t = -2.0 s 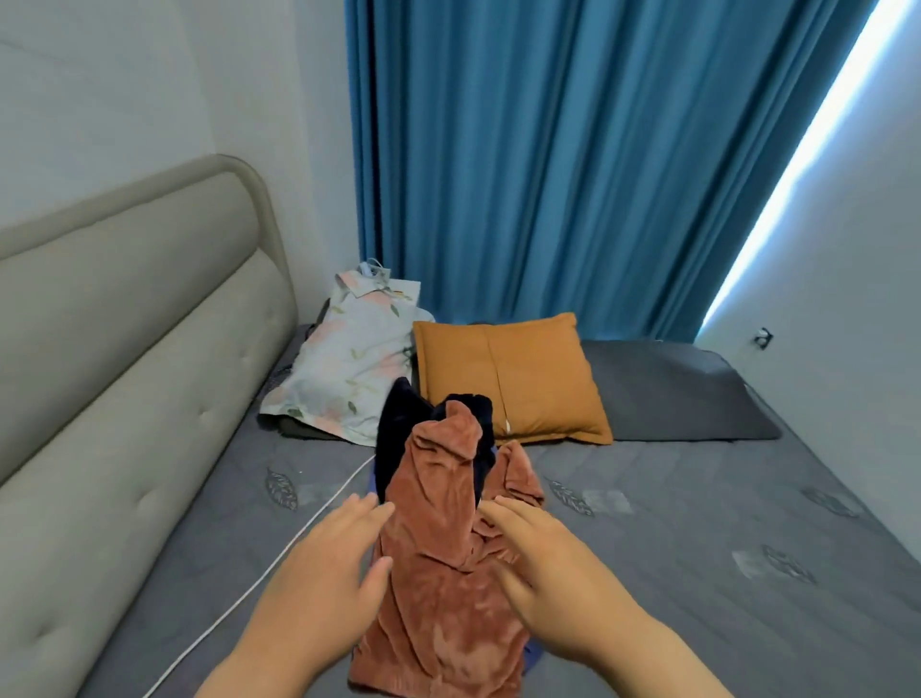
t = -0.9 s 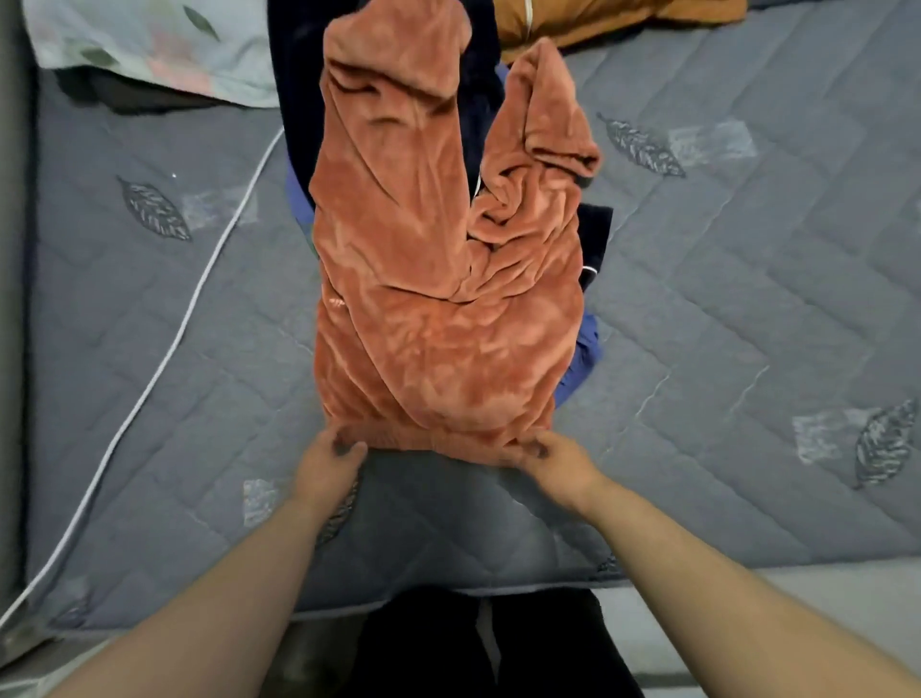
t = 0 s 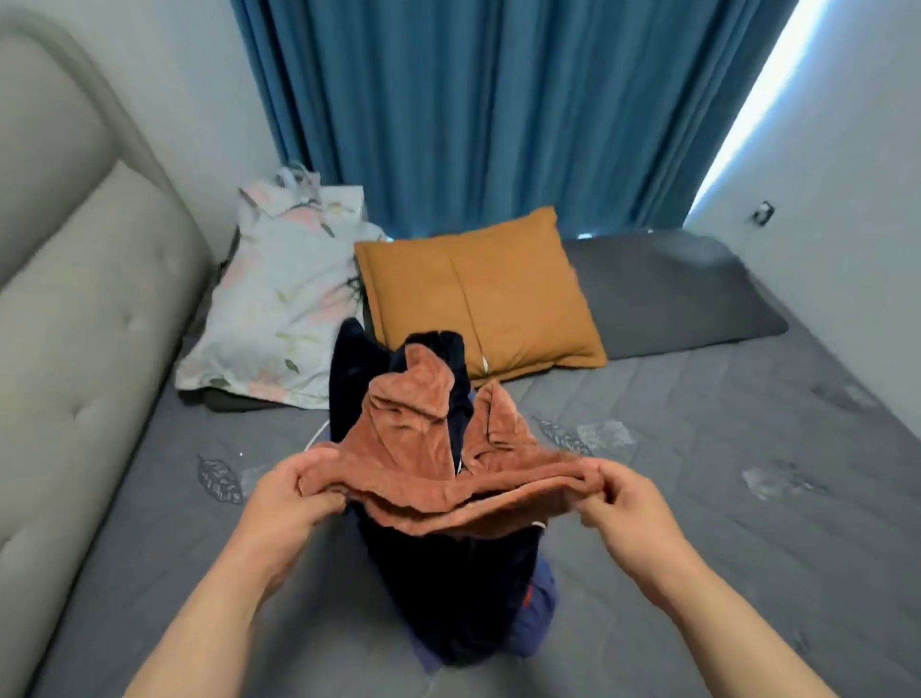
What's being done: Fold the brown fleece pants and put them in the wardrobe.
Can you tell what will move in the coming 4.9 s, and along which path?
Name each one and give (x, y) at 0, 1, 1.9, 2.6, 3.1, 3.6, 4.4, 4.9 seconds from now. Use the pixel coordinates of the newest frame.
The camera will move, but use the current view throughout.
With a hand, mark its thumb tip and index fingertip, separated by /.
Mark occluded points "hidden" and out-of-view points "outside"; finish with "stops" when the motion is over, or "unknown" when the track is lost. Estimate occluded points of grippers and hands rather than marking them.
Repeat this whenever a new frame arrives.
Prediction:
brown fleece pants: (449, 475) outside outside outside outside outside outside outside

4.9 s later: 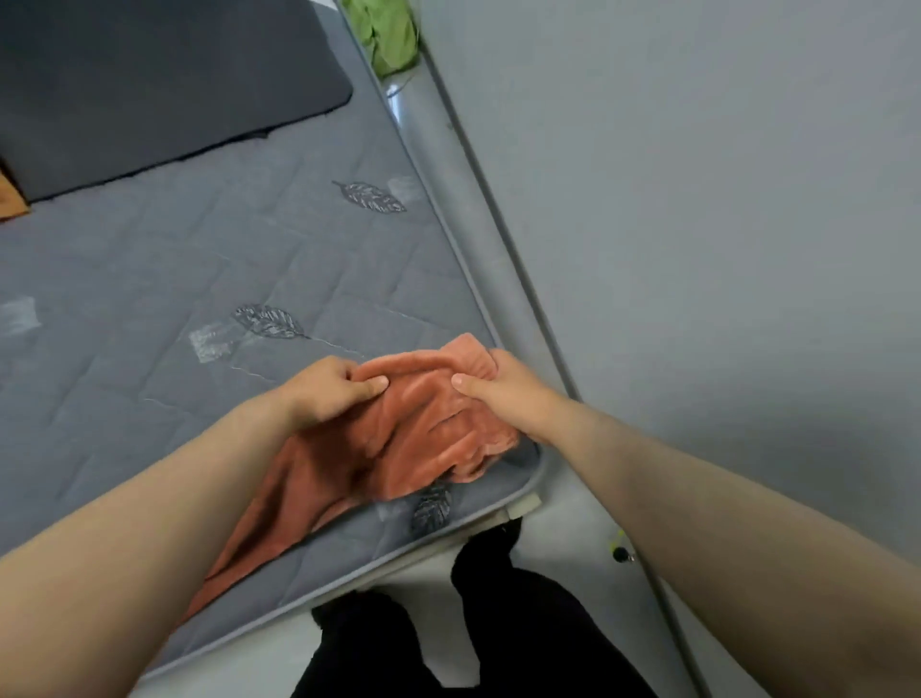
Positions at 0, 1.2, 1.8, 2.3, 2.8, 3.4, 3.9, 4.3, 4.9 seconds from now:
brown fleece pants: (353, 461) (417, 423) (328, 464) (269, 491) (246, 496) (233, 497) (183, 512) (230, 495) (336, 450)
left hand: (389, 381)/(366, 402) (534, 389)/(514, 353) (342, 471)/(330, 443) (222, 514)/(209, 485) (117, 564)/(103, 577) (105, 517)/(102, 521) (87, 518)/(103, 515) (60, 507)/(80, 513) (336, 415)/(334, 395)
right hand: (446, 383)/(457, 372) (578, 339)/(584, 332) (426, 392)/(431, 368) (269, 472)/(273, 436) (184, 510)/(186, 471) (151, 505)/(174, 465) (122, 520)/(109, 512) (317, 448)/(330, 452) (400, 416)/(400, 400)

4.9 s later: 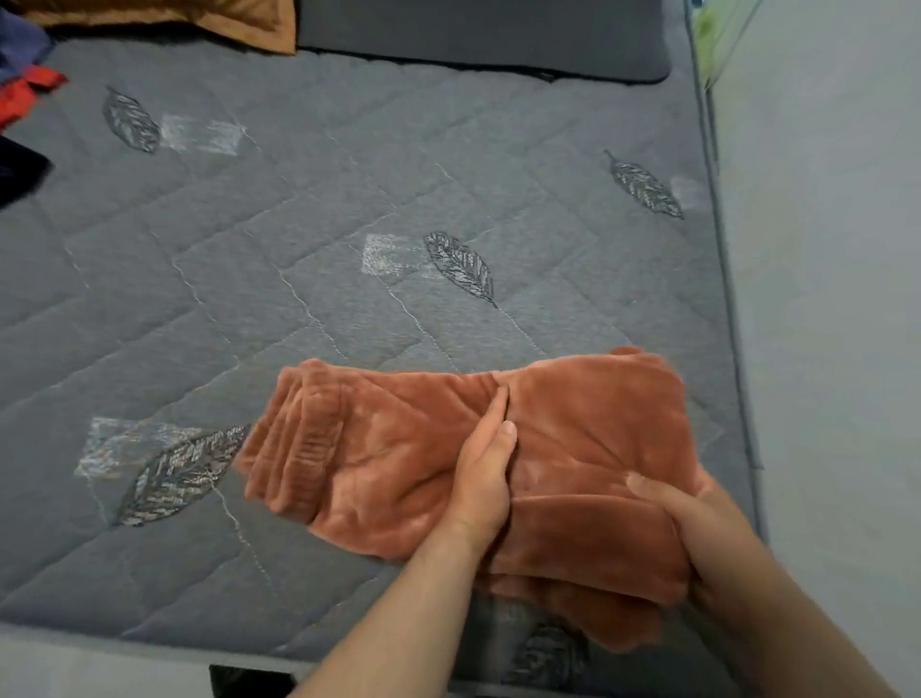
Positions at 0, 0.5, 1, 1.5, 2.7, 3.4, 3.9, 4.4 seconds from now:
brown fleece pants: (482, 475) (328, 459) (358, 458) (377, 452) (391, 439) (361, 502) hidden hidden
left hand: (513, 424)/(510, 394) (199, 396)/(280, 428) (337, 461)/(363, 407) (364, 466)/(365, 390) (366, 443)/(354, 384) (247, 488)/(305, 497) unknown
right hand: (618, 481)/(618, 455) (290, 503)/(287, 445) (398, 468)/(386, 421) (389, 469)/(435, 398) (402, 462)/(434, 399) (454, 444)/(453, 431) unknown

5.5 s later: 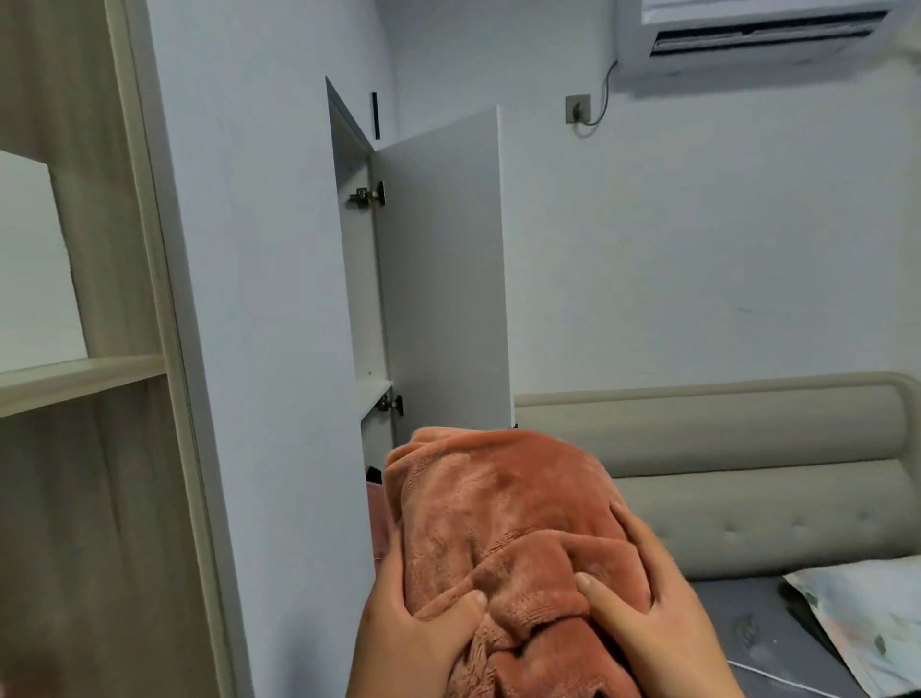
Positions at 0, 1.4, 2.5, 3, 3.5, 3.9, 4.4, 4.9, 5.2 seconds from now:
brown fleece pants: (515, 561) (405, 344) (319, 373) (324, 380) (315, 386) (318, 379) (334, 364) (343, 370) (343, 370)
left hand: (488, 615)/(418, 496) (414, 350)/(370, 321) (326, 359)/(289, 363) (331, 350)/(307, 348) (315, 361)/(291, 356) (326, 348)/(305, 340) (379, 353)/(372, 334) (443, 405)/(440, 384) (480, 423)/(479, 414)
right hand: (575, 597)/(600, 494) (429, 344)/(439, 314) (357, 332)/(353, 345) (355, 352)/(339, 348) (324, 352)/(311, 348) (333, 347)/(322, 342) (386, 368)/(379, 348) (464, 406)/(458, 389) (493, 412)/(485, 402)

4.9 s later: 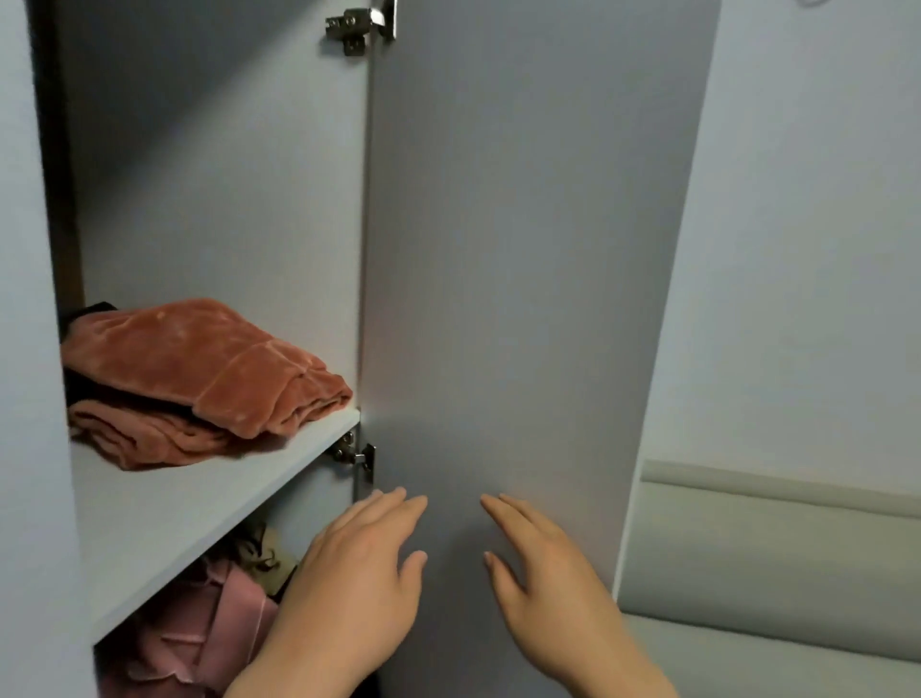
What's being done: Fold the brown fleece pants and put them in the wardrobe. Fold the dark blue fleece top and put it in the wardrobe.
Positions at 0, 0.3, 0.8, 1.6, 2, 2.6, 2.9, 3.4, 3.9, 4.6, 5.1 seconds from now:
left hand: (427, 536)/(432, 470) (519, 617)/(519, 565) outside outside outside outside outside outside outside unknown
right hand: (484, 553)/(476, 487) (562, 590)/(543, 546) outside unknown

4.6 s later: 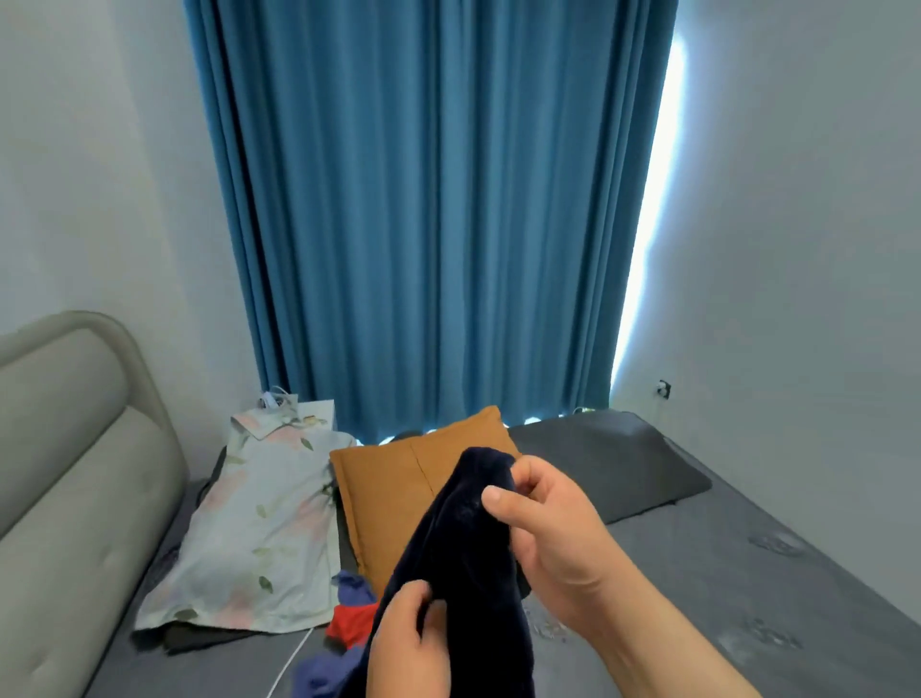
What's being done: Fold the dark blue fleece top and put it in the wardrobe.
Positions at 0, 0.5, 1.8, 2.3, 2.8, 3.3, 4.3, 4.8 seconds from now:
dark blue fleece top: (468, 583) (504, 426) (596, 389) (726, 440) (909, 577) outside outside (815, 642)
left hand: (441, 594)/(445, 587) (412, 303)/(387, 303) (622, 182)/(581, 217) (498, 321)/(513, 328) (694, 355)/(718, 369) outside (810, 545)/(825, 556) (727, 579)/(721, 579)
right hand: (477, 511)/(504, 505) (632, 144)/(658, 166) (727, 455)/(749, 412) outside outside outside outside (867, 640)/(878, 614)

